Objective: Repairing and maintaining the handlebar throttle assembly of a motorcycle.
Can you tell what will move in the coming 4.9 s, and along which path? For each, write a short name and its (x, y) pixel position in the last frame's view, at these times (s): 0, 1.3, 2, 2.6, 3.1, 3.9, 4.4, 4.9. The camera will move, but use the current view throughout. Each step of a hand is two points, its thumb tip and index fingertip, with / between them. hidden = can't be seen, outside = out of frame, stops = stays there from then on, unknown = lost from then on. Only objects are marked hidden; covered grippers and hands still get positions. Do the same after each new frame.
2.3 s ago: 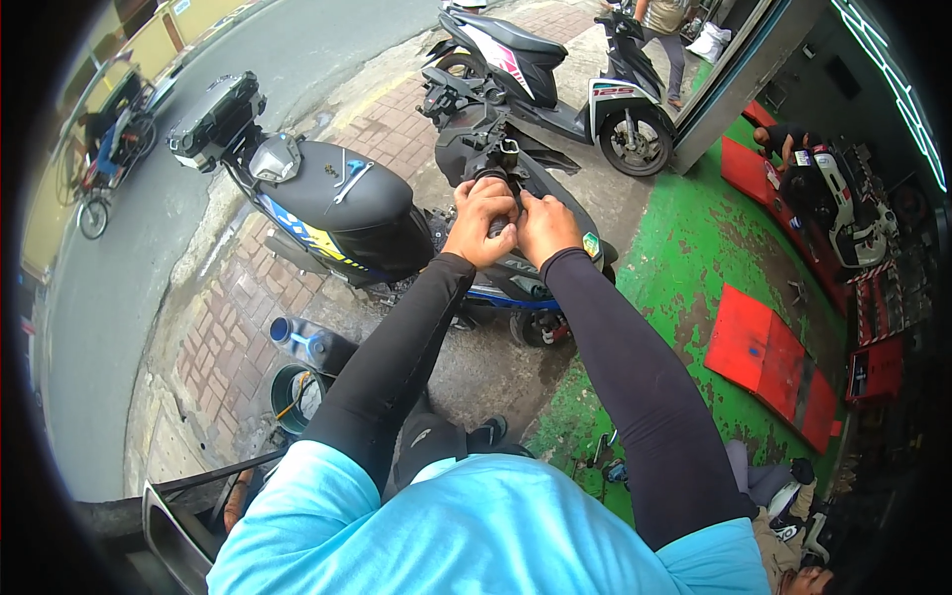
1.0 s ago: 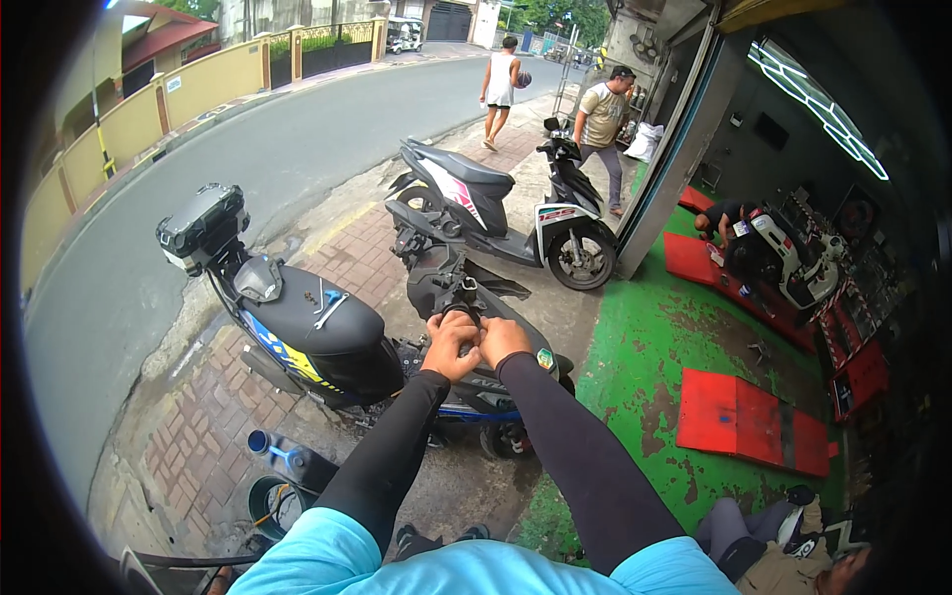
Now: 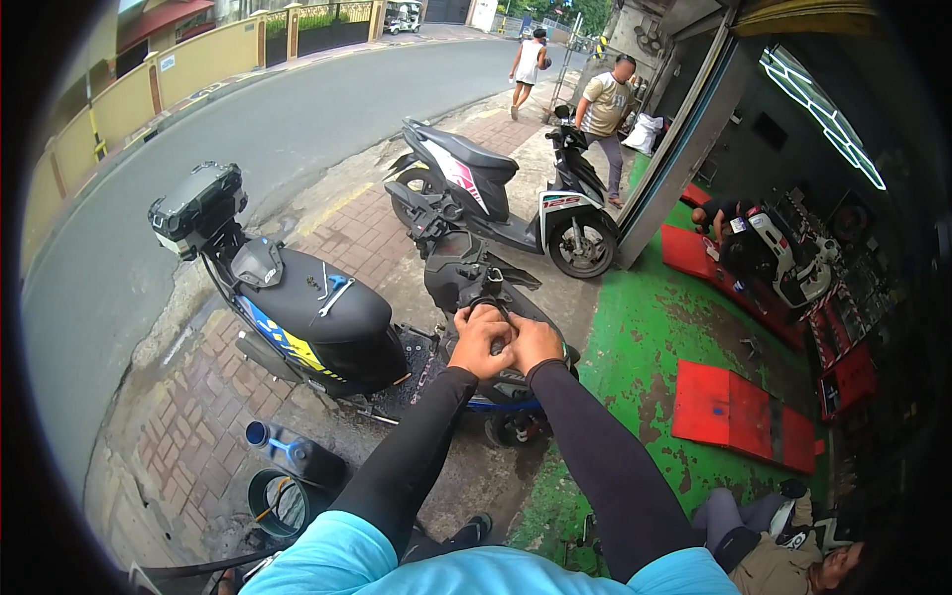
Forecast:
black throttle grip: (488, 323) (488, 316) (489, 320) (475, 321) (469, 313) stops
left hand: (510, 355)/(503, 342) (508, 354)/(500, 342) (500, 341)/(484, 331) (473, 316)/(470, 320) (483, 314)/(471, 316) (478, 320)/(455, 316) stops
right hand: (512, 332)/(513, 315) (514, 326)/(513, 314) (492, 330)/(497, 317) (488, 339)/(499, 312) (505, 325)/(502, 311) (492, 326)/(495, 314) stops

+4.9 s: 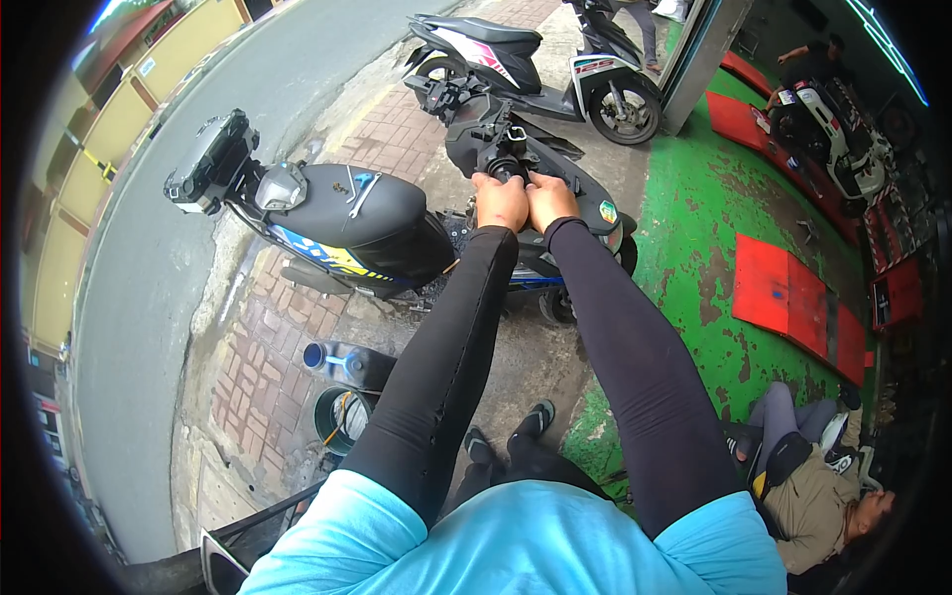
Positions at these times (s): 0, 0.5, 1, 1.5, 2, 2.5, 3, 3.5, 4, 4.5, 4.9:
left hand: (514, 181)/(486, 179) (516, 181)/(500, 179) (524, 191)/(518, 192) (522, 194)/(517, 195) (511, 194)/(506, 192) (529, 180)/(482, 152) (525, 179)/(484, 153) (521, 182)/(480, 152) (516, 190)/(495, 151) (519, 185)/(492, 144) (521, 182)/(490, 144)

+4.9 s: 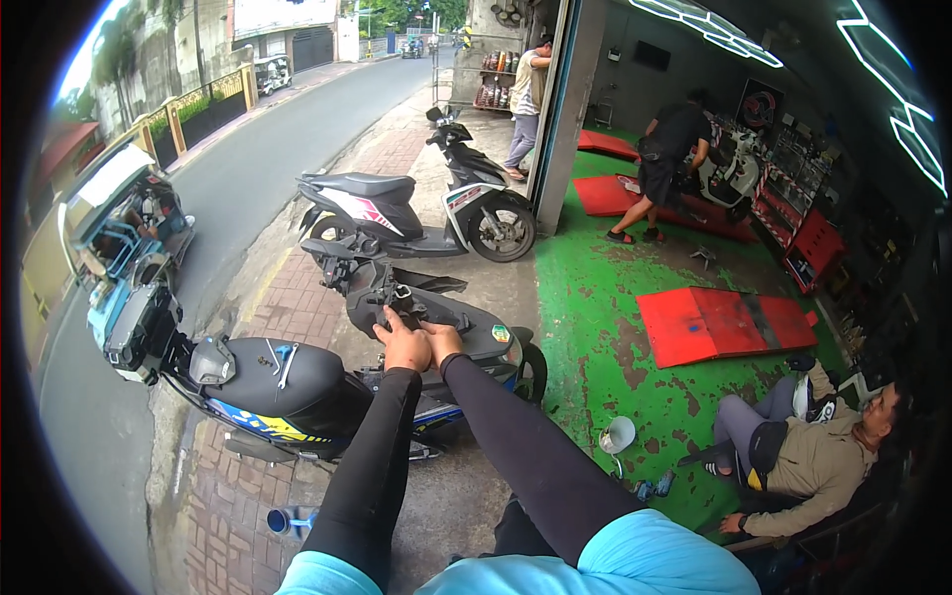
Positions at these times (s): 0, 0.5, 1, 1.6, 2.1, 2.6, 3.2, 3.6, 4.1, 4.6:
small thin screwdriver: hidden hidden hidden (428, 329) (578, 536) (583, 527) (527, 594) outside (521, 594) (521, 594)
black throttle grip: (403, 321) (402, 323) (401, 324) (404, 323) (390, 314) (409, 340) (390, 370) (352, 398) (365, 400) (370, 402)
left hand: (415, 333)/(382, 306) (413, 334)/(382, 306) (413, 332)/(382, 305) (415, 331)/(384, 306) (402, 317)/(382, 300) (401, 323)/(397, 294) (400, 384)/(405, 379) (358, 412)/(355, 385) (370, 412)/(375, 395) (373, 420)/(375, 394)
right hand: (418, 329)/(418, 324) (416, 330)/(417, 321) (419, 330)/(422, 322) (429, 337)/(428, 331) (574, 541)/(579, 530) (577, 535)/(584, 528) (518, 594)/(530, 594) outside (513, 593)/(528, 592) (515, 591)/(528, 590)

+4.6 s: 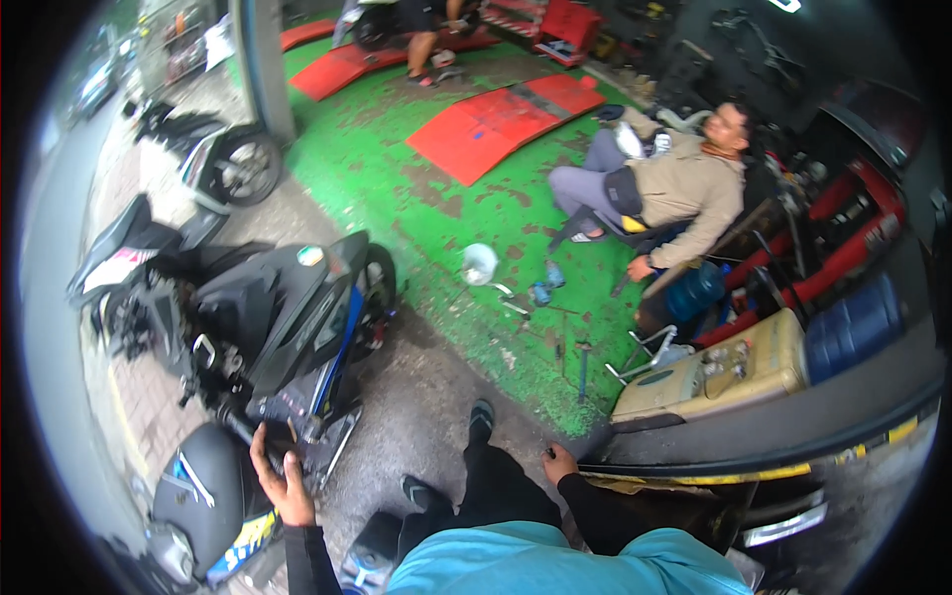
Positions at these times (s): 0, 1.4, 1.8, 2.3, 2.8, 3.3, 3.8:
small thin screwdriver: (549, 452) (448, 447) (449, 445) (443, 448) (430, 452) (420, 454) (417, 455)
black throttle grip: (268, 442) (262, 445) (259, 445) (259, 443) (262, 444) (265, 448) (263, 461)
left hand: (289, 455)/(263, 429) (312, 479)/(259, 435) (306, 477)/(250, 438) (307, 477)/(243, 425) (286, 486)/(210, 462) (316, 514)/(209, 454) (310, 516)/(214, 458)
right hand: (543, 455)/(549, 445) (448, 452)/(449, 451) (449, 450)/(450, 451) (444, 454)/(445, 455) (438, 458)/(435, 456) (430, 457)/(434, 460) (425, 455)/(428, 465)

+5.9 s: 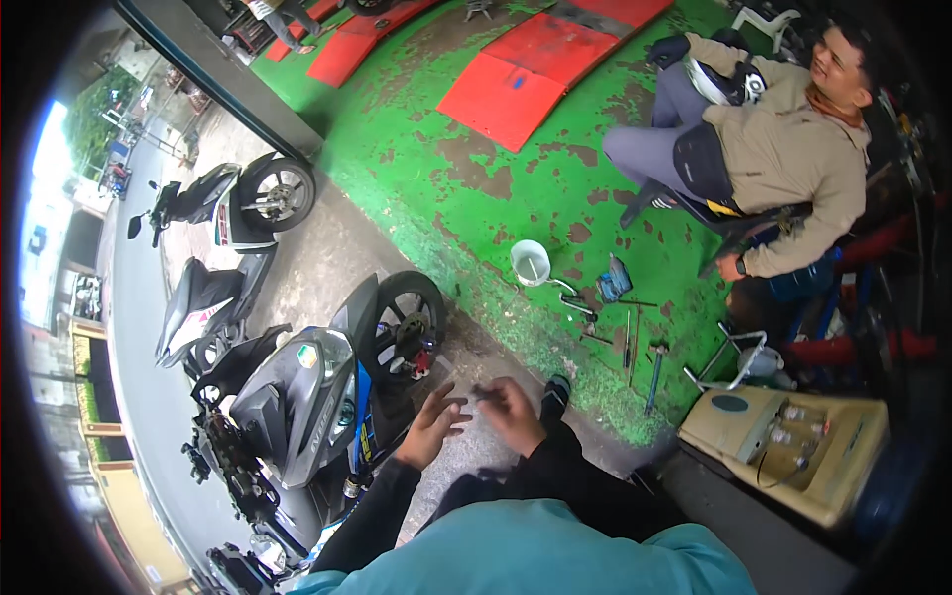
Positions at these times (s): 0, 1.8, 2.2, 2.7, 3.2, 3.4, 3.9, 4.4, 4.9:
small thin screwdriver: (485, 393) (342, 109) (336, 45) outside hidden hidden hidden hidden hidden
left hand: (452, 405)/(451, 386) (347, 109)/(349, 115) (339, 46)/(337, 51) outside outside outside outside outside outside
right hand: (482, 406)/(487, 392) (561, 38)/(561, 47) (475, 54)/(479, 62) (506, 16)/(509, 21) outside outside outside outside outside

